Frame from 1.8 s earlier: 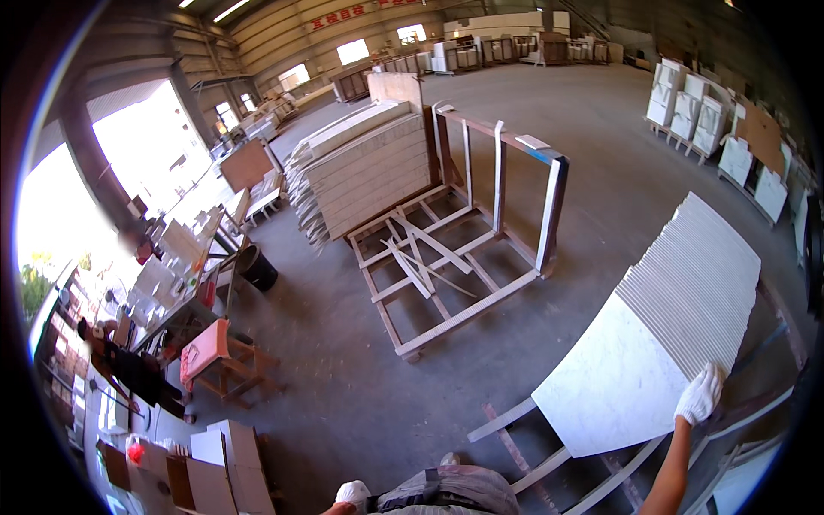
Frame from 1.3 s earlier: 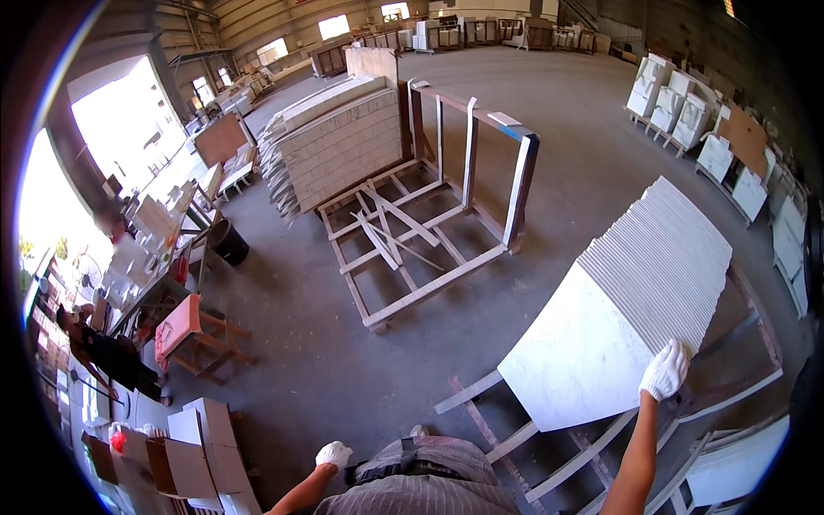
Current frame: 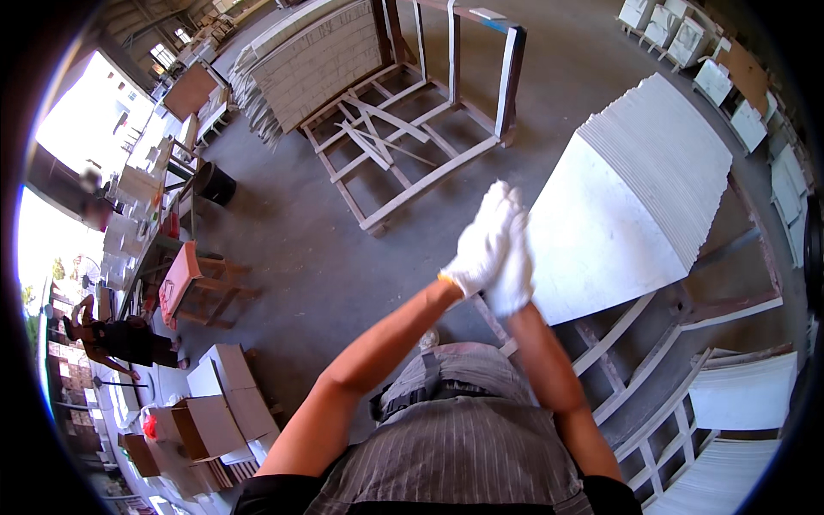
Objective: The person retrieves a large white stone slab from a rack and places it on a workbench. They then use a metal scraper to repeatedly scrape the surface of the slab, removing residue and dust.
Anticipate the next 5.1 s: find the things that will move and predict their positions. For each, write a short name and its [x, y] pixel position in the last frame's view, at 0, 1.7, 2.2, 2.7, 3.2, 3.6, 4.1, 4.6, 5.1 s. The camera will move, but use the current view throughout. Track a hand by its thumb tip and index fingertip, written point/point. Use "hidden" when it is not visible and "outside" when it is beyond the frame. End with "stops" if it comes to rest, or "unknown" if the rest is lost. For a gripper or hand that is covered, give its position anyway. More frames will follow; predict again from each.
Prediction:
left hand: [528, 229]/[522, 191] [505, 223]/[501, 195] [400, 167]/[437, 162] [415, 197]/[461, 188] [427, 211]/[470, 209] [496, 286]/[501, 251] [391, 288]/[390, 284] [357, 331]/[353, 336] [376, 330]/[372, 333]
right hand: [530, 212]/[505, 193] [501, 226]/[480, 212] [505, 239]/[499, 234] [487, 237]/[495, 227] [514, 237]/[495, 246] [499, 269]/[479, 262] [495, 267]/[489, 263] [661, 283]/[662, 293] [690, 258]/[677, 272]

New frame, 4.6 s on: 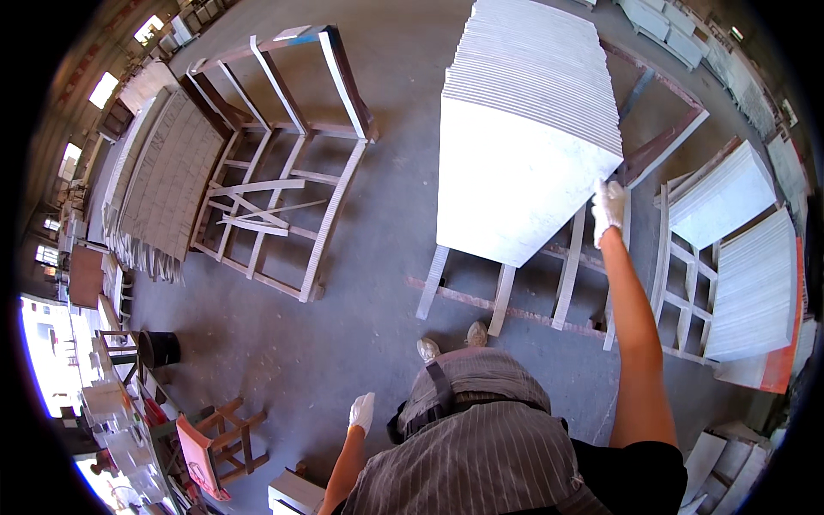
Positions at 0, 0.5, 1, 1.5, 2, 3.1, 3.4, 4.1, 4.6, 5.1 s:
large white marble slab: [518, 180] [518, 180] [518, 180] [518, 180] [520, 182] [513, 203] [501, 216] [492, 240] [468, 245] [436, 234]
left hand: [370, 395]/[370, 400] [386, 385]/[383, 388] [399, 369]/[400, 364] [395, 368]/[396, 362] [396, 364]/[398, 355] [417, 291]/[410, 288] [429, 241]/[407, 220] [430, 226]/[431, 222] [420, 219]/[423, 215] [416, 216]/[420, 209]
right hand: [600, 179]/[605, 184] [613, 141]/[607, 158] [616, 147]/[610, 160] [619, 149]/[614, 161] [617, 152]/[615, 163] [613, 202]/[608, 206] [616, 228]/[599, 227] [618, 235]/[604, 231] [576, 249]/[566, 244] [582, 238]/[560, 233]

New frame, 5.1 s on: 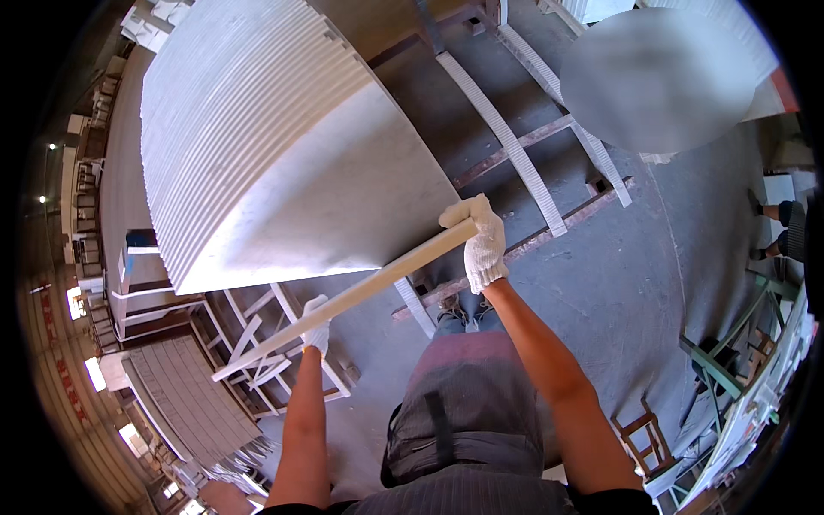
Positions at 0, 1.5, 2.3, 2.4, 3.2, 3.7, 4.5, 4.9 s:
large white marble slab: [360, 292] [294, 282] [514, 311] [523, 318] [574, 416] [620, 437] [663, 455] [684, 446]
left hand: [327, 308]/[323, 297] [317, 311]/[308, 301] [445, 400]/[444, 388] [448, 405]/[448, 393] [535, 418]/[530, 421] [608, 450]/[597, 443] [673, 456]/[664, 451] [688, 452]/[679, 450]
right hand: [478, 201]/[448, 217] [460, 214]/[458, 218] [658, 331]/[653, 327] [659, 342]/[657, 334] [626, 485]/[608, 479] [638, 501]/[623, 495] [662, 510]/[652, 506] [684, 499]/[675, 495]

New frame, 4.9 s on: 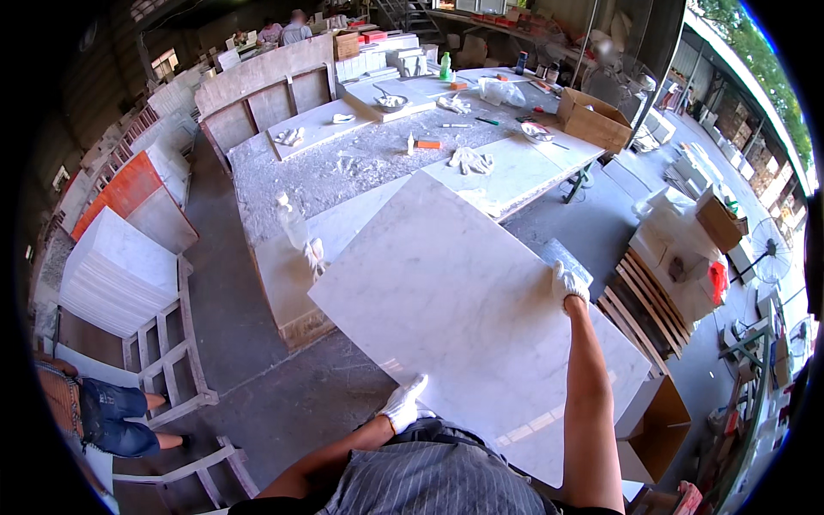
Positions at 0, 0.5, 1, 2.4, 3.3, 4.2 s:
large white marble slab: [466, 313] [463, 268] [449, 253] [436, 258] [438, 252] [448, 243]
left hand: [422, 375]/[432, 380] [420, 299]/[428, 310] [414, 275]/[426, 287] [449, 252]/[456, 259] [441, 243]/[438, 256] [407, 245]/[406, 245]
right hand: [560, 261]/[561, 277] [536, 194]/[540, 212] [504, 166]/[513, 185] [439, 168]/[441, 170] [527, 195]/[523, 184] [548, 207]/[555, 202]

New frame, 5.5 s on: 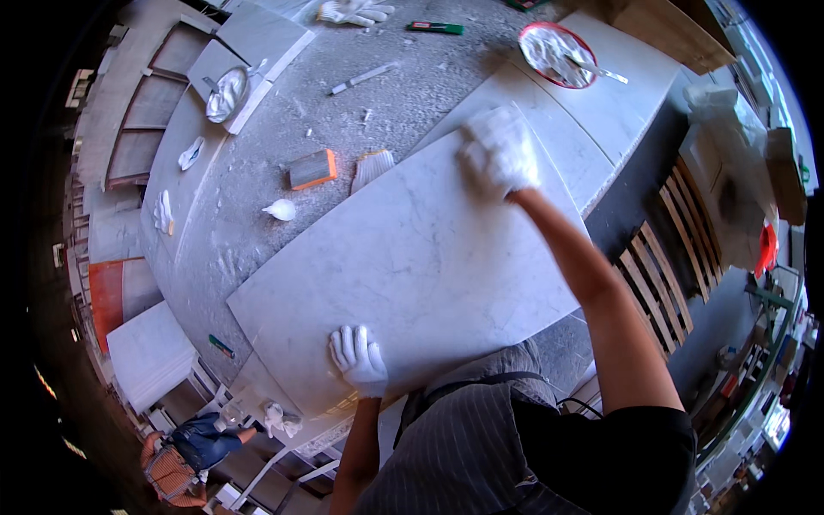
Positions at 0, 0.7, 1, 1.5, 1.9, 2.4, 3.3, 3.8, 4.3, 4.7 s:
left hand: [372, 344]/[360, 329] [371, 344]/[357, 327] [373, 345]/[358, 328] [426, 309]/[415, 288] [290, 266]/[273, 257] [432, 335]/[420, 305] [300, 414]/[284, 410] [315, 411]/[299, 401] [326, 383]/[311, 368] [348, 371]/[334, 355]
right hand: [472, 152]/[476, 127] [338, 321]/[318, 298] [361, 295]/[349, 268] [497, 184]/[510, 159] [454, 198]/[460, 169] [454, 194]/[461, 165] [309, 361]/[296, 342] [388, 390]/[366, 376] [626, 261]/[640, 247] [486, 249]/[499, 217]

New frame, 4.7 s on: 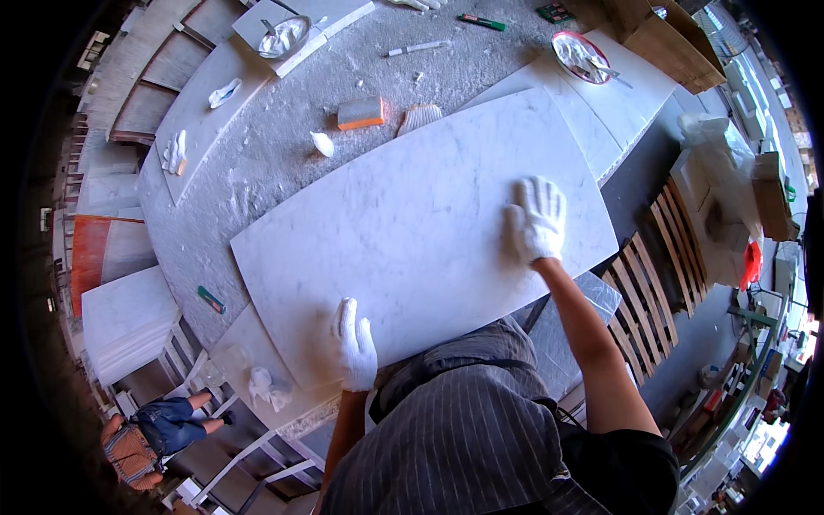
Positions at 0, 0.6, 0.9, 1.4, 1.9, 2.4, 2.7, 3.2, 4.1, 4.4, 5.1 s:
small white glue bottle: [323, 144] [323, 144] [323, 144] [323, 144] [323, 144] [323, 144] [323, 144] [323, 144] [311, 151] [326, 151] [361, 236]
left hand: [364, 323]/[350, 304] [397, 321]/[386, 304] [405, 321]/[394, 305] [396, 309]/[389, 294] [405, 319]/[400, 308] [340, 278]/[317, 266] [313, 250]/[291, 239] [330, 243]/[317, 235] [324, 153]/[311, 156] [332, 159]/[321, 161] [371, 236]/[360, 236]
right hand: [513, 208]/[526, 180] [474, 138]/[473, 117] [553, 134]/[561, 115] [471, 227]/[467, 198] [431, 290]/[412, 272] unknown

